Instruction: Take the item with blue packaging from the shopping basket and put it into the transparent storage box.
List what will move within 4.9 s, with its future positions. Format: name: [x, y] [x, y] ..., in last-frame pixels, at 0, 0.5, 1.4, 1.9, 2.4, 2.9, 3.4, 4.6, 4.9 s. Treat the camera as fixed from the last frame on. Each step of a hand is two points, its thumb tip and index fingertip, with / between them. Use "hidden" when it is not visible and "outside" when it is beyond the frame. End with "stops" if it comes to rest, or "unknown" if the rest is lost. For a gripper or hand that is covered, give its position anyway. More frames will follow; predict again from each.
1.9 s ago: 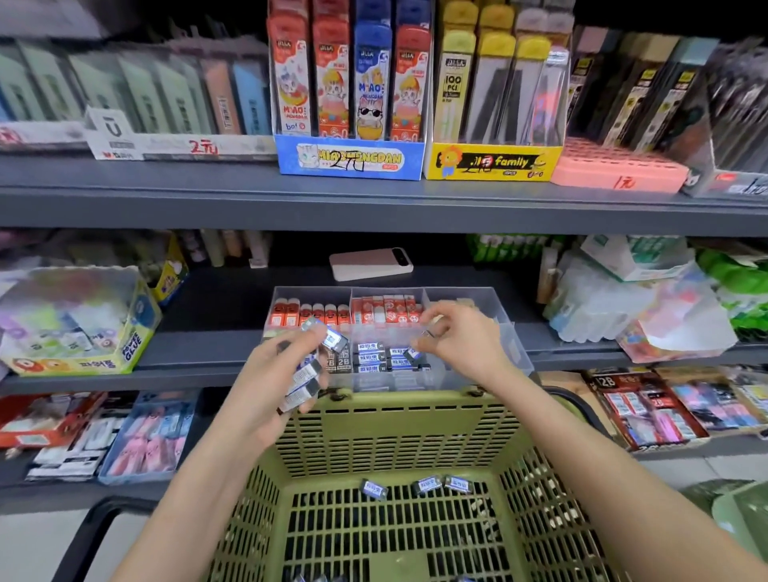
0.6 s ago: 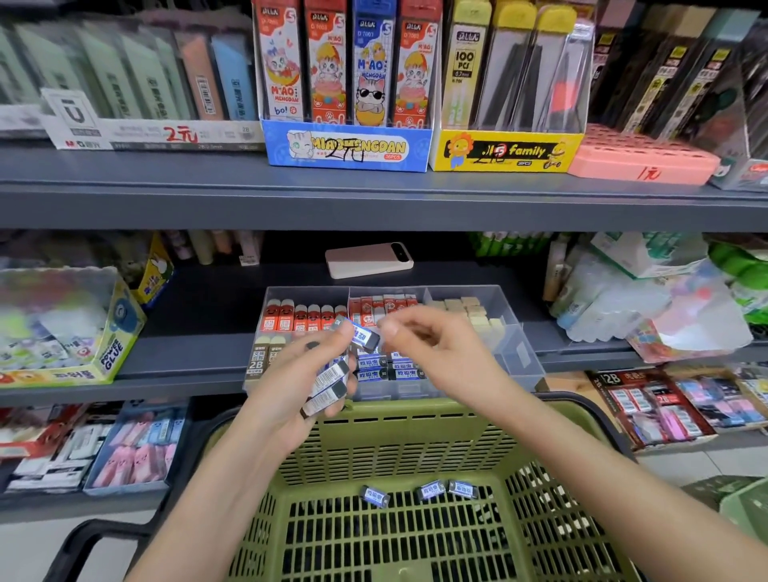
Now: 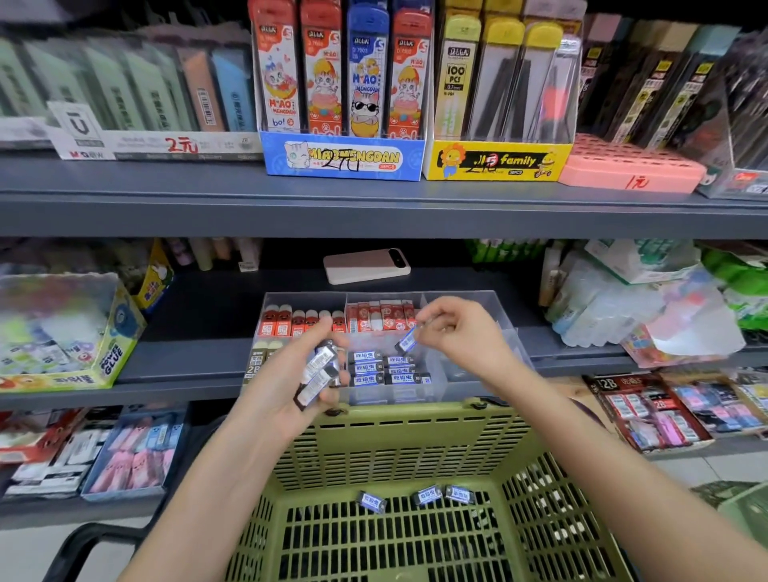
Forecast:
bunch of blue-labelled erasers: [317, 374] [311, 380] [333, 368] [307, 373] [319, 374] [325, 374] [266, 364] [290, 360] [274, 350]
blue-labelled eraser: [409, 340] [401, 363] hidden hidden hidden hidden hidden hidden hidden
blue-labelled eraser: hidden hidden [354, 362] [400, 348] [395, 354] hidden hidden hidden hidden
blue-labelled eraser: hidden hidden hidden hidden hidden [357, 355] [366, 378] hidden hidden
left hand: [337, 317]/[351, 347] [331, 328]/[344, 352] [347, 326]/[360, 352] [322, 335]/[335, 359] [330, 331]/[346, 358] [332, 330]/[348, 352] [291, 351]/[293, 340] [310, 322]/[328, 335] [309, 329]/[309, 334]
right hand: [415, 335]/[416, 322] [410, 346]/[414, 355] [366, 359]/[357, 348] [412, 336]/[414, 336] [392, 345]/[401, 351] [356, 351]/[368, 334] [364, 368]/[372, 377] [367, 352]/[373, 344] [368, 363]/[373, 373]

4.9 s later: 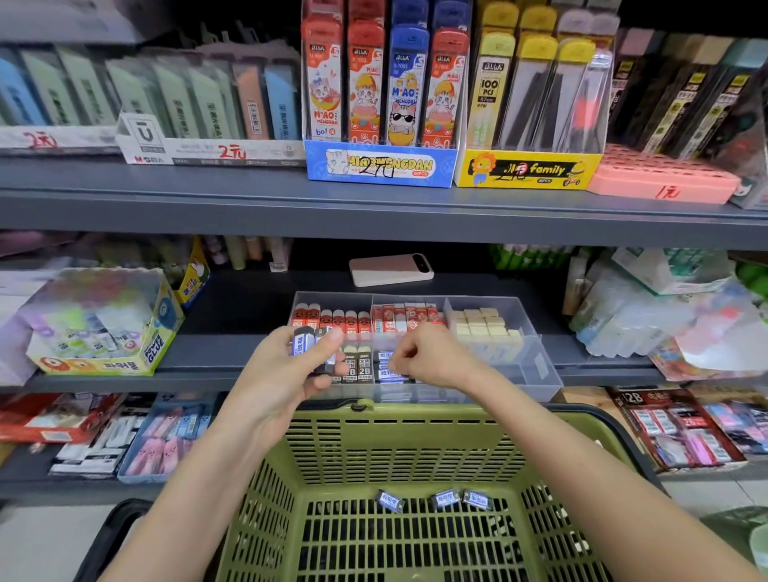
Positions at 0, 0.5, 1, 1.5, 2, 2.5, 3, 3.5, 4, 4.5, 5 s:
bunch of blue-labelled erasers: [307, 346] [337, 345] hidden hidden hidden hidden hidden hidden hidden hidden hidden
blue-labelled eraser: hidden [368, 341] [413, 343] hidden hidden hidden hidden hidden hidden hidden hidden
blue-labelled eraser: hidden hidden hidden [349, 338] [385, 329] [411, 338] [390, 351] stops
left hand: [341, 326]/[339, 332] [367, 339]/[376, 340] [338, 306]/[352, 334] [350, 334]/[352, 326] [383, 332]/[384, 323] [395, 379]/[385, 366] [390, 387]/[380, 378] [384, 466]/[387, 454] outside/[366, 569] outside outside
right hand: [393, 364]/[397, 374] [369, 335]/[361, 322] [430, 352]/[420, 336] [413, 353]/[403, 362] [398, 338]/[394, 331] [425, 330]/[422, 337] [402, 334]/[404, 346] [453, 457]/[458, 462] outside outside outside

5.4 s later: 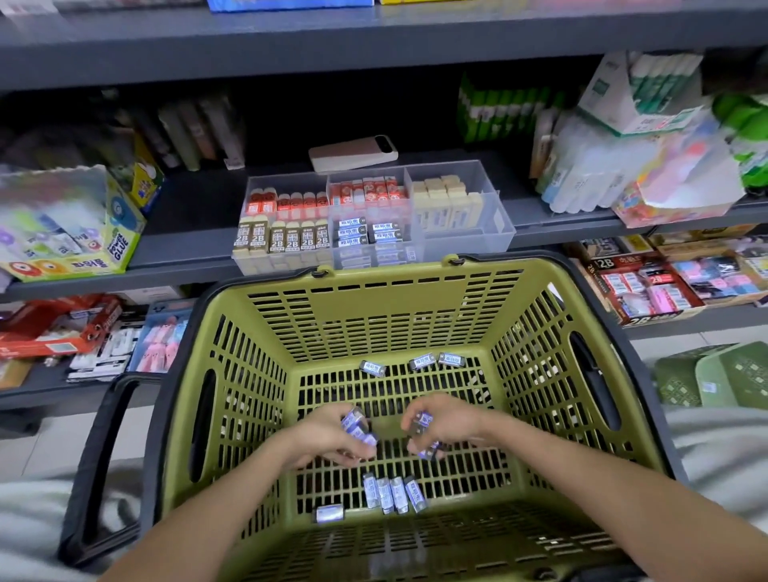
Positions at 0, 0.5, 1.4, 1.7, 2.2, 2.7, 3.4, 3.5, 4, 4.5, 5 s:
bunch of blue-labelled erasers: [358, 428] [347, 305] [269, 201] [280, 203] [294, 195] [310, 204] [304, 195] [304, 199] [298, 207] [312, 201] [331, 196]
few blue-labelled erasers: [424, 434] [386, 264] hidden hidden hidden hidden hidden hidden hidden hidden hidden
blue-labelled eraser: hidden hidden [393, 211] [389, 225] [378, 233] [383, 233] hidden hidden hidden hidden hidden
blue-labelled eraser: hidden hidden hidden hidden hidden [342, 194] [389, 219] [383, 227] [386, 234] hidden hidden
blue-labelled eraser: hidden hidden hidden hidden hidden hidden hidden hidden [322, 188] [360, 179] [368, 171]
left hand: [370, 460]/[368, 435] [381, 292]/[381, 283] [299, 191]/[297, 189] [308, 194]/[309, 190] [321, 183]/[319, 185] [337, 187]/[330, 192] [340, 177]/[324, 183] [336, 182]/[319, 187] [331, 185]/[317, 194] [353, 183]/[346, 184] [374, 185]/[366, 182]
right hand: [410, 449]/[401, 433] [372, 273]/[375, 261] [389, 203]/[390, 194] [389, 216]/[390, 204] [374, 227]/[393, 232] [380, 186]/[381, 210] [382, 214]/[404, 198] [375, 221]/[398, 207] [383, 217]/[399, 225] [382, 164]/[377, 167] [374, 166]/[374, 188]

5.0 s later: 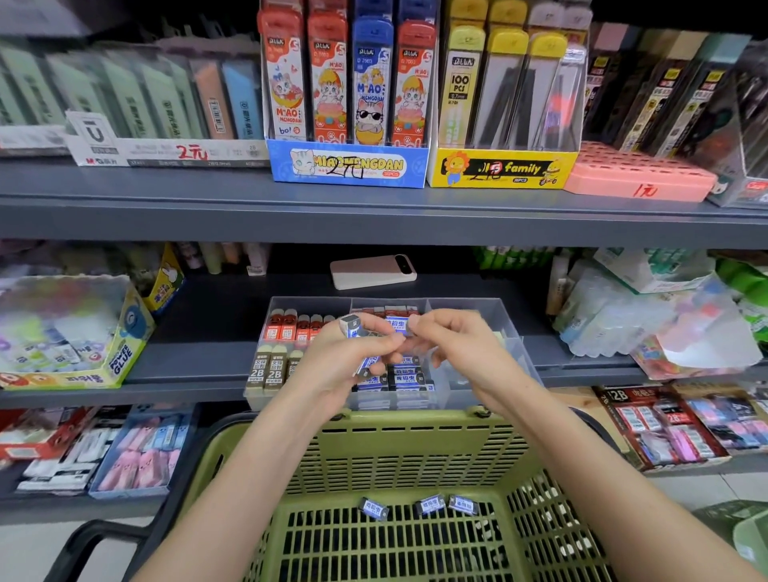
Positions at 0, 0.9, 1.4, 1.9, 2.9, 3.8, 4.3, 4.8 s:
bunch of blue-labelled erasers: [358, 344] [312, 370] [316, 365] [304, 355] [343, 355] hidden hidden hidden
blue-labelled eraser: [398, 324] [404, 363] [404, 364] [404, 364] hidden hidden hidden hidden
blue-labelled eraser: hidden hidden hidden [414, 328] [404, 354] [404, 354] hidden hidden
blue-labelled eraser: hidden hidden hidden hidden [358, 358] [431, 382] [428, 383] hidden
blue-labelled eraser: hidden hidden hidden hidden hidden [361, 347] [376, 357] [402, 339]
left hand: [403, 340]/[396, 336] [338, 349]/[341, 334] [342, 341]/[353, 332] [347, 326]/[343, 331] [357, 357]/[359, 344] [381, 346]/[379, 337] [390, 361]/[386, 348] [408, 347]/[403, 340]
right hand: [405, 319]/[402, 339] [422, 343]/[412, 352] [375, 330]/[383, 346] [412, 332]/[414, 321] [399, 324]/[401, 340] [421, 370]/[419, 363] [414, 339]/[415, 344] [400, 333]/[394, 338]

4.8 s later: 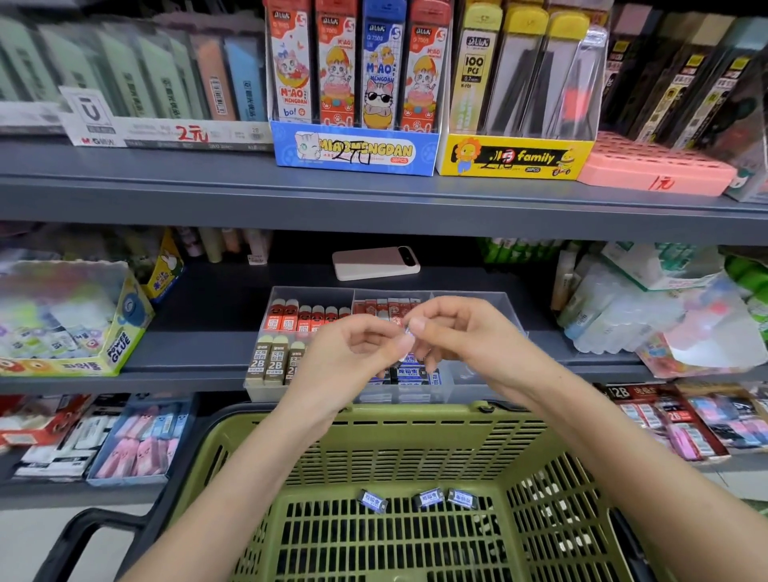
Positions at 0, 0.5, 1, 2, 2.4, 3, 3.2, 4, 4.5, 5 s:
blue-labelled eraser: [372, 500] [372, 500] [372, 500] [372, 500] [382, 505] [365, 523] hidden hidden hidden hidden
blue-labelled eraser: [461, 498] [461, 498] [461, 498] [461, 498] [460, 507] [426, 502] [381, 555] hidden hidden hidden
blue-labelled eraser: [407, 331] [439, 359] [428, 367] [434, 369] stops
left hand: [414, 340]/[408, 333] [430, 406]/[428, 366] [422, 407]/[426, 368] [382, 466]/[385, 458] [370, 513]/[385, 481] [373, 504]/[383, 502] [387, 496]/[405, 522] outside outside outside
right hand: [406, 325]/[399, 330] [423, 361]/[442, 351] [418, 374]/[432, 367] [439, 483]/[436, 469] [466, 508]/[462, 493] [430, 502]/[425, 490] [378, 570]/[367, 530] outside outside [418, 573]/[423, 553]

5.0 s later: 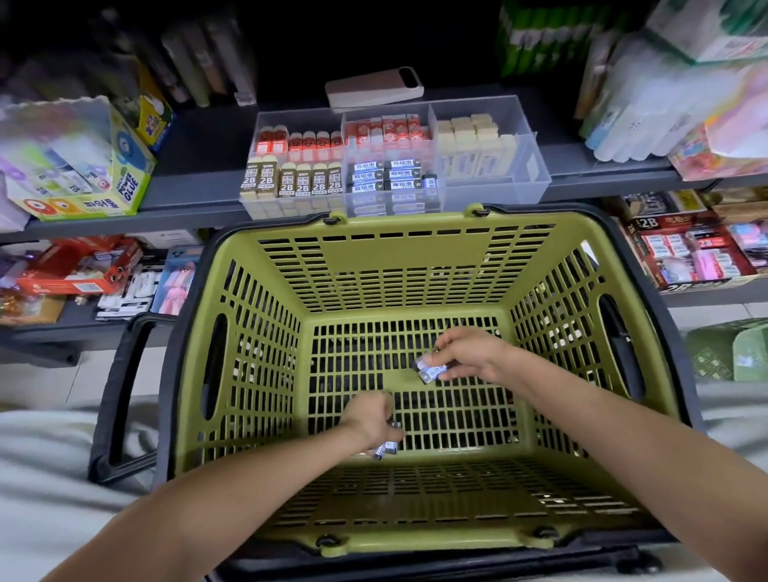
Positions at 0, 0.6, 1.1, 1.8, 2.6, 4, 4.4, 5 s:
bunch of blue-labelled erasers: [386, 446] [367, 266] [252, 165] [253, 147] [258, 142] [260, 138] [275, 142] [297, 146]
pair of blue-labelled erasers: [431, 368] [421, 203] [376, 183] [381, 150] [379, 170] hidden hidden hidden
blue-labelled eraser: hidden hidden hidden hidden hidden hidden [293, 115] [354, 69]
left hand: [405, 429]/[389, 419] [373, 230]/[394, 231] [245, 119]/[276, 124] [251, 106]/[275, 113] [252, 98]/[279, 107] [249, 93]/[281, 109] [262, 94]/[299, 122] [312, 118]/[328, 117]
right hand: [422, 363]/[427, 351] [427, 197]/[439, 185] [367, 179]/[383, 160] [379, 147]/[381, 145] [368, 178]/[367, 174] [354, 163]/[343, 153] [349, 121]/[342, 117] [360, 61]/[359, 67]

